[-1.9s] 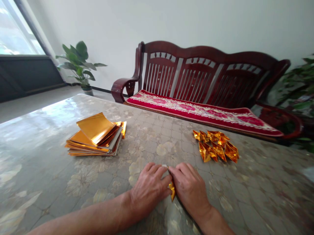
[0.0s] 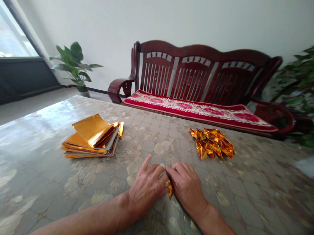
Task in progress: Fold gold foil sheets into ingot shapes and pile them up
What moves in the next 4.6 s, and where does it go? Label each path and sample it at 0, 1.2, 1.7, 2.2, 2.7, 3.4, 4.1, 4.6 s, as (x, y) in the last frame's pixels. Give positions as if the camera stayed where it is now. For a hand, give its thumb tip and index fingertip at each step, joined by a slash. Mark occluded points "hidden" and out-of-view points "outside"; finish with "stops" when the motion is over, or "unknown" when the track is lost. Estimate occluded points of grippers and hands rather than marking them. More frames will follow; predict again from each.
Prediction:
right hand: (169, 171)/(167, 173) (170, 171)/(169, 175) (170, 171)/(169, 175) (169, 171)/(168, 174) (170, 172)/(167, 174) (169, 173)/(166, 175) (173, 171)/(168, 168) (179, 167)/(174, 166)

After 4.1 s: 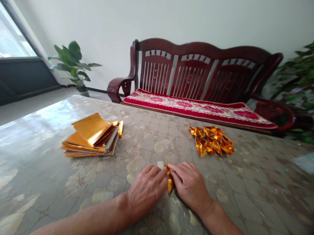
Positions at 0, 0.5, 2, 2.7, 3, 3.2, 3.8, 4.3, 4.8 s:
left hand: (166, 186)/(168, 183) (166, 184)/(170, 181) (167, 183)/(167, 181) (168, 184)/(171, 178) (171, 188)/(173, 179) (171, 186)/(173, 181) (157, 183)/(172, 182) (158, 183)/(170, 184) (155, 183)/(169, 184)
right hand: (173, 169)/(167, 166) (178, 165)/(173, 164) (166, 158)/(171, 155) (177, 179)/(175, 180) (176, 183)/(173, 180) (177, 185)/(173, 181) (176, 185)/(173, 191) (173, 187)/(169, 190) (170, 182)/(168, 185)

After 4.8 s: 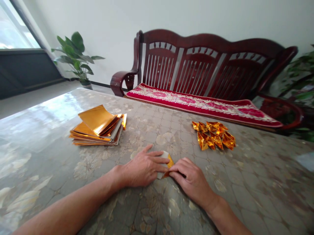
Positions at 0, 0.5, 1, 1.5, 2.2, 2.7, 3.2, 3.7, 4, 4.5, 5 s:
left hand: (157, 171)/(170, 173) (162, 176)/(171, 174) (157, 170)/(170, 172) (159, 176)/(170, 171) (165, 174)/(166, 169) (164, 183)/(165, 181) (163, 178)/(164, 176) (163, 175)/(170, 172) (162, 178)/(167, 174) (162, 179)/(168, 174) (162, 186)/(172, 177)
right hand: (171, 171)/(169, 174) (171, 170)/(169, 173) (170, 174)/(169, 175) (169, 172)/(171, 174) (171, 170)/(170, 170) (172, 169)/(172, 163) (182, 163)/(175, 161) (176, 165)/(170, 164) (174, 167)/(171, 164) (173, 166)/(174, 163) (174, 174)/(173, 164)

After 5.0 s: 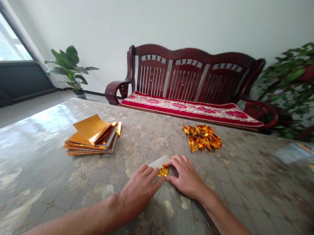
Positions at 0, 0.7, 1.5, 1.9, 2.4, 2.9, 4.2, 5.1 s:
left hand: (156, 189)/(166, 179) (157, 166)/(159, 167) (155, 165)/(156, 159) (155, 166)/(155, 158) (155, 167)/(157, 159) (157, 165)/(159, 153) (155, 161)/(158, 161) (156, 173)/(157, 172)
right hand: (168, 176)/(166, 167) (170, 163)/(166, 148) (170, 166)/(165, 156) (171, 166)/(167, 160) (170, 165)/(165, 159) (170, 165)/(164, 154) (168, 162)/(167, 163) (170, 169)/(164, 169)

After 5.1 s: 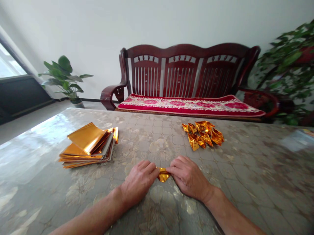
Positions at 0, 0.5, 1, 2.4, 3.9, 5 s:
partly folded gold foil sheet: (163, 174) (163, 175) (163, 178) (163, 174) (162, 178) (160, 159)
left hand: (158, 177)/(158, 177) (157, 170)/(156, 172) (156, 176)/(152, 175) (160, 174)/(158, 182) (160, 179)/(156, 185) (152, 164)/(158, 159)
right hand: (171, 172)/(165, 173) (170, 171)/(174, 173) (172, 174)/(174, 176) (169, 173)/(166, 174) (164, 177)/(169, 181) (177, 158)/(174, 157)

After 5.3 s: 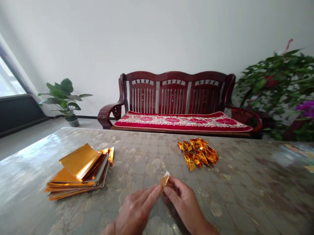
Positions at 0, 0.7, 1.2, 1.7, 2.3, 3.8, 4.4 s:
partly folded gold foil sheet: (163, 185) (163, 199) (162, 206) (162, 210) (160, 213) (158, 224) (158, 212)
left hand: (152, 201)/(163, 188) (157, 187)/(160, 188) (160, 195)/(161, 197) (163, 196)/(162, 195) (163, 194)/(158, 193) (158, 206)/(157, 196) (158, 194)/(149, 187)
right hand: (164, 186)/(160, 181) (164, 188)/(164, 181) (164, 193)/(161, 189) (163, 193)/(164, 192) (162, 194)/(161, 194) (165, 197)/(166, 208) (161, 194)/(162, 201)

